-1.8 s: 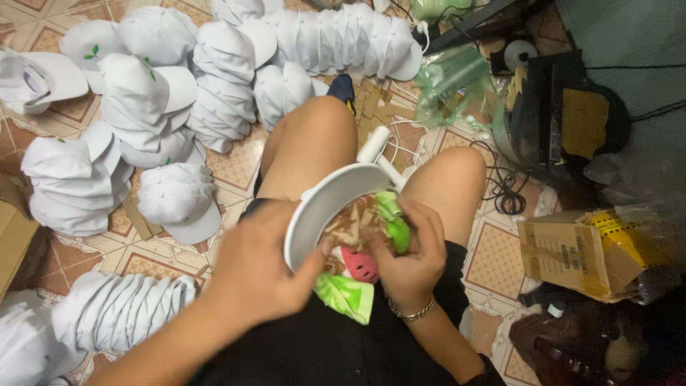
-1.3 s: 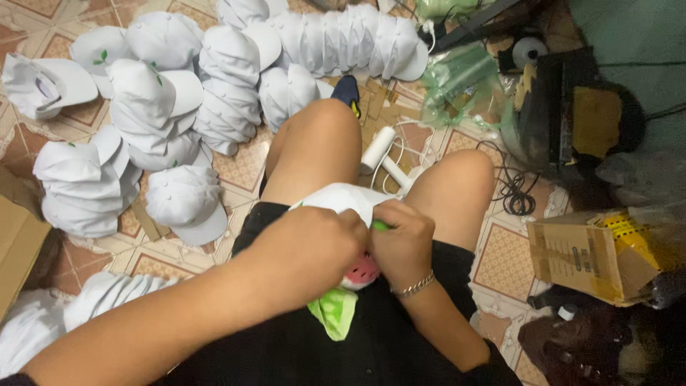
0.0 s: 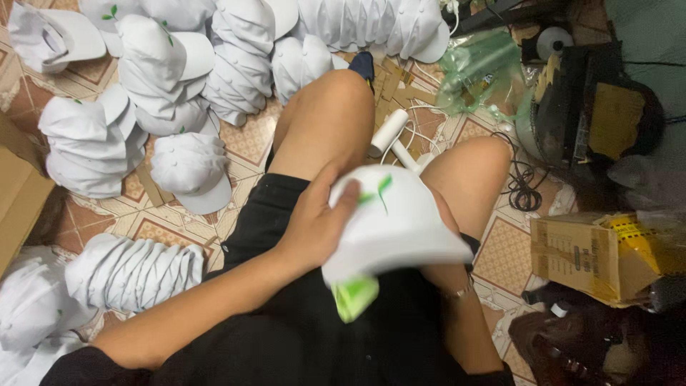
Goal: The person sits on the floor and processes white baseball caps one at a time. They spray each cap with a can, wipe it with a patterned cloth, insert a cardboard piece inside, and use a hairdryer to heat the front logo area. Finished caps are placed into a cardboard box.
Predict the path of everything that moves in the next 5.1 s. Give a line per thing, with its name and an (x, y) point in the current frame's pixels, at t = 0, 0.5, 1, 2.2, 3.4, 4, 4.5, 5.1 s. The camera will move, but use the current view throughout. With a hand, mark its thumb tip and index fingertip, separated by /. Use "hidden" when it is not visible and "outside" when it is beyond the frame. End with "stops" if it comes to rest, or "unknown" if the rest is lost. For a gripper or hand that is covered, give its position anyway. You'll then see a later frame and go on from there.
white baseball cap with green sprout logo: (391, 225) (396, 202) (385, 183) (396, 218) (377, 48) outside outside outside
green, pink and brown patterned cloth bundle: (356, 295) (418, 242) (423, 208) hidden (419, 99) hidden hidden hidden
white hairdryer-style handheld steamer: (394, 137) (394, 137) (394, 137) (394, 137) (394, 137) (394, 137) (394, 137) (423, 117)
left hand: (378, 214)/(365, 163) (366, 245)/(355, 236) (364, 224)/(350, 225) (359, 255)/(349, 252) (355, 87)/(359, 67) (362, 20)/(366, 11) (380, 39)/(381, 26) (384, 5)/outside
right hand: (396, 241)/(416, 193) (375, 264)/(375, 251) (361, 210)/(368, 200) (367, 246)/(386, 219) (414, 142)/(405, 140) (366, 174)/(367, 173) (415, 171)/(415, 158) (415, 134)/(420, 128)

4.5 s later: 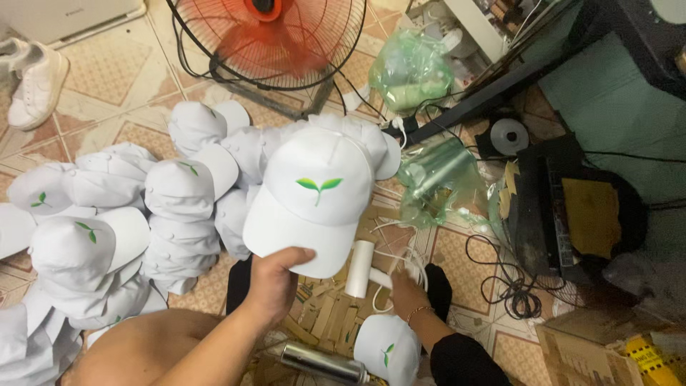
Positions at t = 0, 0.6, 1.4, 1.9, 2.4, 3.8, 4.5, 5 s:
white baseball cap with green sprout logo: (313, 198) (347, 192) (339, 162) (356, 178) (357, 186) (352, 202) stops
green, pink and brown patterned cloth bundle: hidden hidden (397, 200) (413, 216) hidden hidden hidden hidden
white hairdryer-style handheld steamer: (369, 272) (385, 254) (578, 286) (598, 302) (521, 261) (459, 258) (470, 256) (477, 262)
left hand: (306, 255)/(309, 229) (301, 227)/(320, 197) (255, 203)/(292, 166) (279, 230)/(313, 177) (289, 239)/(320, 184) (325, 250)/(341, 228) (327, 251)/(341, 231) (322, 252)/(335, 242)
right hand: (392, 302)/(390, 285) (383, 265)/(387, 253) (528, 286)/(516, 238) (525, 265)/(515, 255) (470, 262)/(470, 258) (433, 280)/(445, 253) (437, 276)/(446, 251) (450, 271)/(456, 257)

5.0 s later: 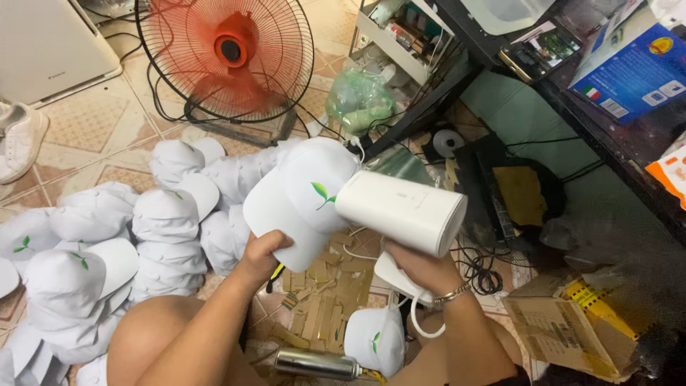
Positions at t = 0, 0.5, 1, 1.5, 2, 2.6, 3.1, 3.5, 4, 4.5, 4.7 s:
white baseball cap with green sprout logo: (303, 199) (308, 202) (309, 197) (305, 198) (306, 198) (301, 183) (302, 185) (310, 181) (326, 189) stops
white hairdryer-style handheld steamer: (402, 222) (416, 221) (427, 211) (387, 234) (382, 236) (372, 230) (384, 221) (433, 207) (418, 208) (405, 224) (418, 216)
left hand: (283, 239)/(294, 231) (275, 235)/(288, 228) (276, 233)/(291, 225) (284, 234)/(298, 221) (292, 235)/(301, 224) (333, 241)/(329, 226) (336, 245)/(330, 224) (314, 241)/(313, 227) (305, 255)/(316, 212) (299, 257)/(309, 210) (299, 260)/(308, 210)
right hand: (390, 240)/(396, 230) (405, 244)/(410, 234) (410, 237)/(415, 218) (391, 251)/(389, 226) (382, 259)/(391, 232) (353, 247)/(355, 243) (358, 247)/(360, 247) (402, 226)/(403, 223) (397, 235)/(396, 236) (390, 244)/(393, 244) (396, 244)/(396, 241)

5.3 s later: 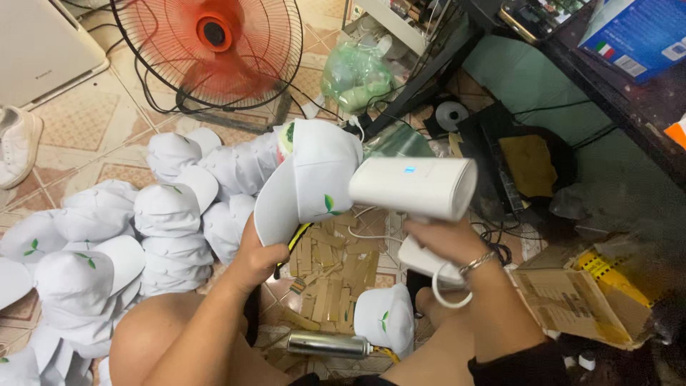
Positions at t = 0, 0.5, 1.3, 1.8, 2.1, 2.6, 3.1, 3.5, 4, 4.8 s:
white baseball cap with green sprout logo: (313, 177) (317, 183) (311, 194) (308, 224) (301, 208) (304, 218) (313, 216) (314, 212) (310, 211) (300, 205)
green, pink and brown patterned cloth bundle: (286, 139) (299, 147) hidden hidden hidden hidden (308, 178) (305, 174) (306, 174) (296, 173)
white hairdryer-style handheld steamer: (415, 197) (408, 205) (455, 185) (456, 217) (431, 213) (410, 224) (404, 223) (402, 220) (387, 224) (390, 224)
left hand: (283, 251)/(294, 206) (295, 249)/(305, 207) (251, 252)/(272, 209) (233, 264)/(271, 222) (243, 245)/(273, 206) (262, 249)/(289, 209) (283, 257)/(303, 225) (286, 254)/(305, 214) (288, 253)/(304, 218) (279, 231)/(293, 202)
right hand: (402, 230)/(405, 221) (397, 234)/(400, 214) (443, 215)/(445, 197) (423, 241)/(427, 223) (419, 241)/(418, 228) (416, 241)/(409, 220) (415, 246)/(412, 208) (415, 247)/(417, 211) (411, 246)/(414, 211) (406, 247)/(409, 209)

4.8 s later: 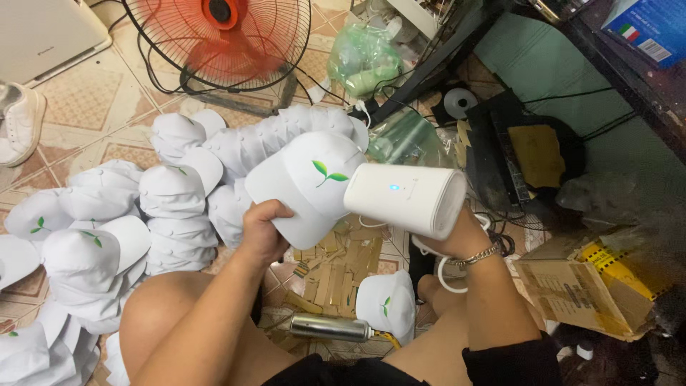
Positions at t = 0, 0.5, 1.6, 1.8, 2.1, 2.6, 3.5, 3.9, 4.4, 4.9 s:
white baseball cap with green sprout logo: (307, 186) (321, 178) (301, 171) (305, 177) (311, 177) (298, 169) (257, 155) (271, 166) (278, 174) (292, 207)
green, pink and brown patterned cloth bundle: (303, 152) (297, 153) hidden hidden hidden hidden (301, 184) hidden hidden hidden
white hairdryer-style handheld steamer: (405, 200) (364, 230) (382, 214) (395, 213) (388, 220) (395, 200) (335, 225) (351, 235) stops
silver spray can: (331, 327) (331, 327) (331, 327) (331, 327) (331, 327) (331, 327) (331, 327) (319, 324) (323, 306) outside
left hand: (285, 211)/(299, 182) (316, 223)/(308, 172) (289, 219)/(297, 195) (287, 220)/(296, 191) (287, 220)/(302, 190) (277, 217)/(283, 205) (228, 174)/(237, 152) (241, 183)/(252, 165) (247, 197)/(257, 176) (268, 233)/(278, 202)
right hand: (413, 230)/(416, 192) (383, 230)/(374, 210) (398, 230)/(408, 221) (407, 225)/(415, 212) (412, 205)/(411, 206) (391, 219)/(395, 203) (340, 255)/(344, 229) (314, 339)/(309, 306) (341, 332)/(334, 294) outside/(472, 333)

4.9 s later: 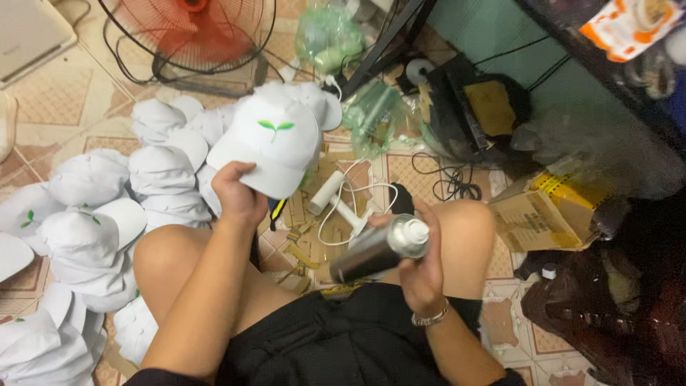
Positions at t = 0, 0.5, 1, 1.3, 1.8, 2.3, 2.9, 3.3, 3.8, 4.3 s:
white baseball cap with green sprout logo: (268, 142) (269, 221) (254, 228) (253, 224) (252, 222) (256, 209) (262, 196) (202, 141) (204, 177) (216, 180)
silver spray can: (379, 249) (391, 286) (378, 293) (359, 253) (367, 278) (344, 292) (328, 275) (307, 225) (248, 173) (248, 173)
left hand: (249, 164)/(256, 140) (232, 276)/(240, 212) (229, 297)/(236, 240) (232, 299)/(235, 238) (237, 289)/(233, 231) (288, 277)/(290, 264) (293, 260)/(287, 238) (221, 179)/(216, 164) (219, 202)/(215, 194) (222, 211)/(218, 199)
right hand: (403, 258)/(417, 200) (403, 261)/(406, 196) (359, 248)/(386, 188) (339, 243)/(345, 196) (334, 245)/(345, 212) (322, 252)/(324, 212) (321, 247)/(309, 211) (312, 242)/(315, 213) (288, 215)/(298, 200) (292, 194)/(295, 185)

